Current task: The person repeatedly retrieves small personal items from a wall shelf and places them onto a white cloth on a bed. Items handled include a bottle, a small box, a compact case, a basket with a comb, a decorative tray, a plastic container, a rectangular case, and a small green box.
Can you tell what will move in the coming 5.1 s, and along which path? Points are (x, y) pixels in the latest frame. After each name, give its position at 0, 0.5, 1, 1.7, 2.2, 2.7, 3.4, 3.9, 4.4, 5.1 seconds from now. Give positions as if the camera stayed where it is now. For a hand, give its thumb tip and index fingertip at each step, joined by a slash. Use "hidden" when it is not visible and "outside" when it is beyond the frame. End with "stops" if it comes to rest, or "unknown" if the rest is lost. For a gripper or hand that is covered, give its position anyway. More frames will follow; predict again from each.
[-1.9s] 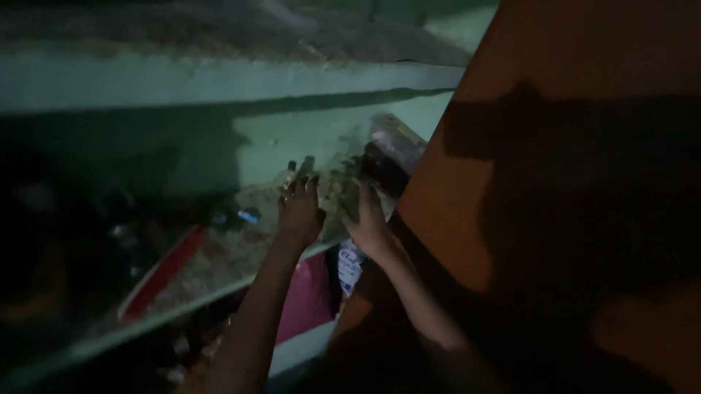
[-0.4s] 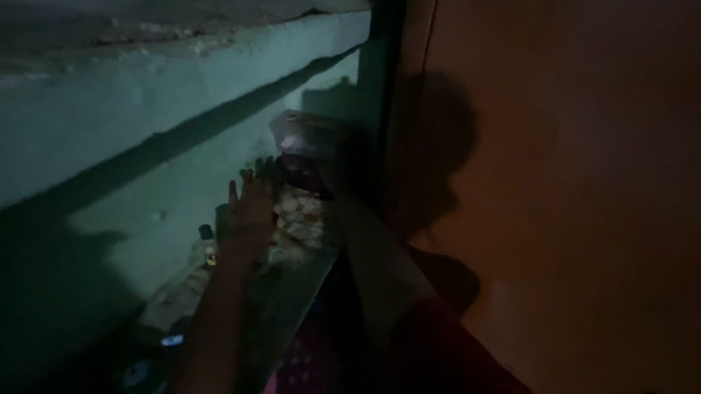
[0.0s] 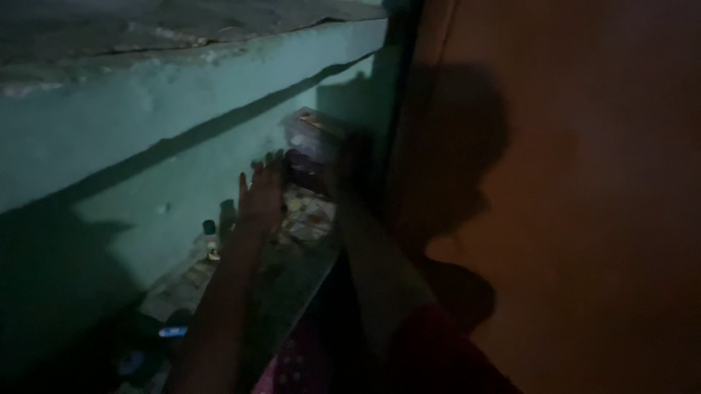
clear plastic container with yellow label: (317, 136) (328, 122) (305, 130) (200, 303) outside hidden hidden hidden hidden hidden
left hand: (284, 207)/(273, 174) (289, 191)/(281, 142) (284, 172)/(265, 136) outside unknown
right hand: (314, 161)/(330, 135) (315, 162)/(332, 137) (301, 176)/(319, 146) outside/(278, 357) outside unknown

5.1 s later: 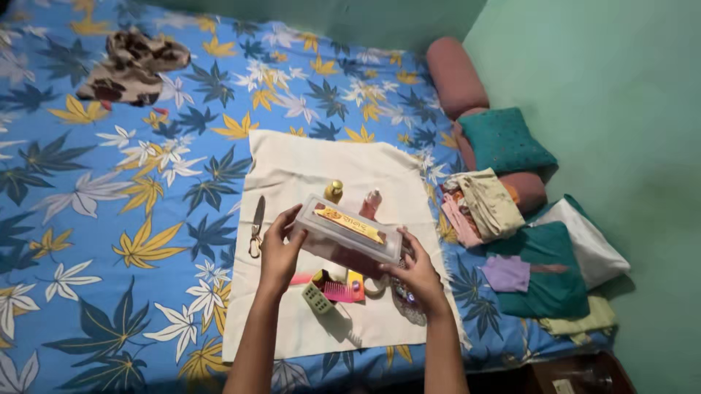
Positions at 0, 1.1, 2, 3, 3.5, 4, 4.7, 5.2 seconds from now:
clear plastic container with yellow label: (347, 235) (430, 195) (414, 221) (412, 211) (412, 211) (412, 211) (412, 211) hidden
left hand: (306, 234)/(301, 207) (389, 206)/(395, 185) (394, 226)/(397, 212) (398, 210)/(404, 194) (383, 241)/(386, 210) (406, 298)/(414, 265) outside outside
right hand: (382, 271)/(398, 230) (433, 221)/(456, 209) (416, 244)/(435, 230) (426, 213)/(432, 199) (420, 241)/(426, 227) (461, 329)/(476, 313) outside unknown

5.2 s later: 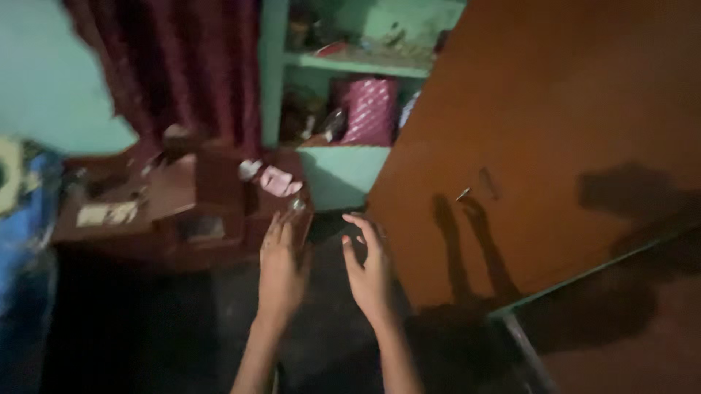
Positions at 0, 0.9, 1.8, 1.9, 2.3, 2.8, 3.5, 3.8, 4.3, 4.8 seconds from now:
maroon rectangular case: (442, 44) (442, 44) (442, 44) (442, 44) (442, 44) (508, 31) (519, 34) (535, 35) (518, 40) (509, 37)
left hand: (304, 250)/(297, 209) (420, 136)/(419, 109) (466, 61)/(468, 38) (470, 50)/(472, 27) (476, 37)/(484, 18) (470, 50)/(473, 30) (479, 39)/(488, 23) (489, 41)/(499, 26) (476, 40)/(487, 21) (474, 41)/(487, 21)
right hand: (345, 236)/(347, 216) (448, 136)/(454, 117) (477, 54)/(482, 45) (477, 48)/(483, 40) (487, 53)/(497, 48) (524, 37)/(533, 32) (515, 52)/(526, 46) (516, 57)/(528, 50) (510, 62)/(525, 54) (497, 60)/(515, 52)

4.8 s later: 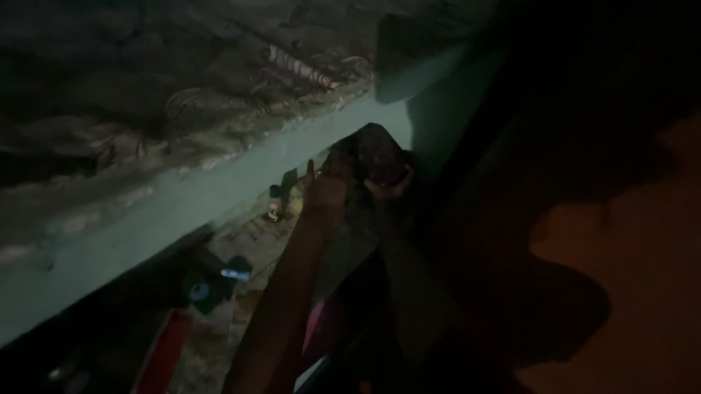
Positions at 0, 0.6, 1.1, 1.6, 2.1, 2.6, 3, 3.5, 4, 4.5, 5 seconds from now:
maroon rectangular case: (380, 156) (349, 204) outside hidden hidden hidden hidden hidden hidden hidden hidden
left hand: (335, 205)/(343, 164) (320, 211)/(306, 172) outside/(156, 357) unknown
right hand: (375, 198)/(398, 180) (342, 231)/(376, 198) outside/(334, 331) outside unknown

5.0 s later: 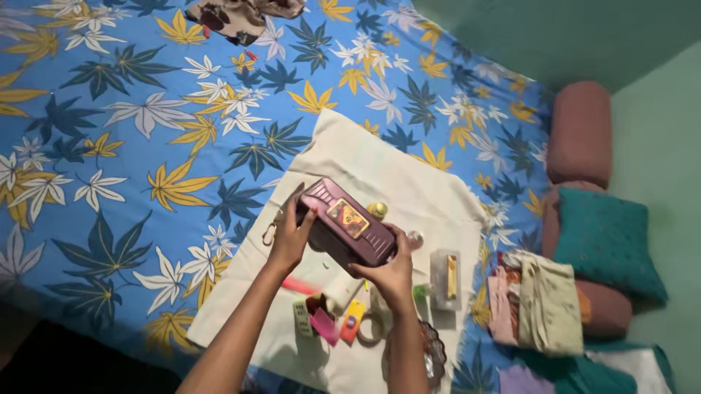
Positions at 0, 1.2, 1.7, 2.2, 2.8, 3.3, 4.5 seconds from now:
maroon rectangular case: (345, 223) (333, 187) (322, 176) (322, 176) (322, 176) (322, 176) hidden
left hand: (314, 211)/(303, 192) (306, 210)/(307, 183) (320, 209)/(319, 181) (315, 221)/(315, 206) (335, 278)/(357, 249) outside unknown
right hand: (351, 267)/(383, 224) (319, 211)/(349, 204) (321, 214)/(332, 201) (338, 219)/(343, 204) (374, 320)/(390, 308) outside unknown

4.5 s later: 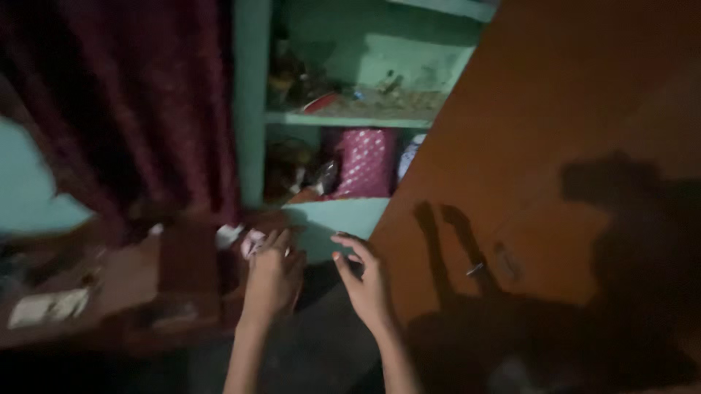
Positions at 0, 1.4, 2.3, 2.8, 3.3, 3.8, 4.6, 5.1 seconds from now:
small green box: hidden (377, 64) (377, 64) (377, 64) (371, 65) (384, 46) (364, 55) (329, 145)
left hand: (299, 257)/(299, 232) (413, 126)/(404, 110) (379, 80)/(367, 51) (391, 69)/(379, 47) (387, 65)/(376, 45) (387, 58)/(375, 36) (364, 80)/(348, 68) (334, 169)/(310, 168)
right hand: (336, 252)/(334, 237) (431, 119)/(426, 110) (390, 68)/(384, 63) (378, 79)/(377, 71) (368, 73)/(368, 67) (389, 58)/(388, 45) (361, 56)/(347, 49) (309, 140)/(287, 137)

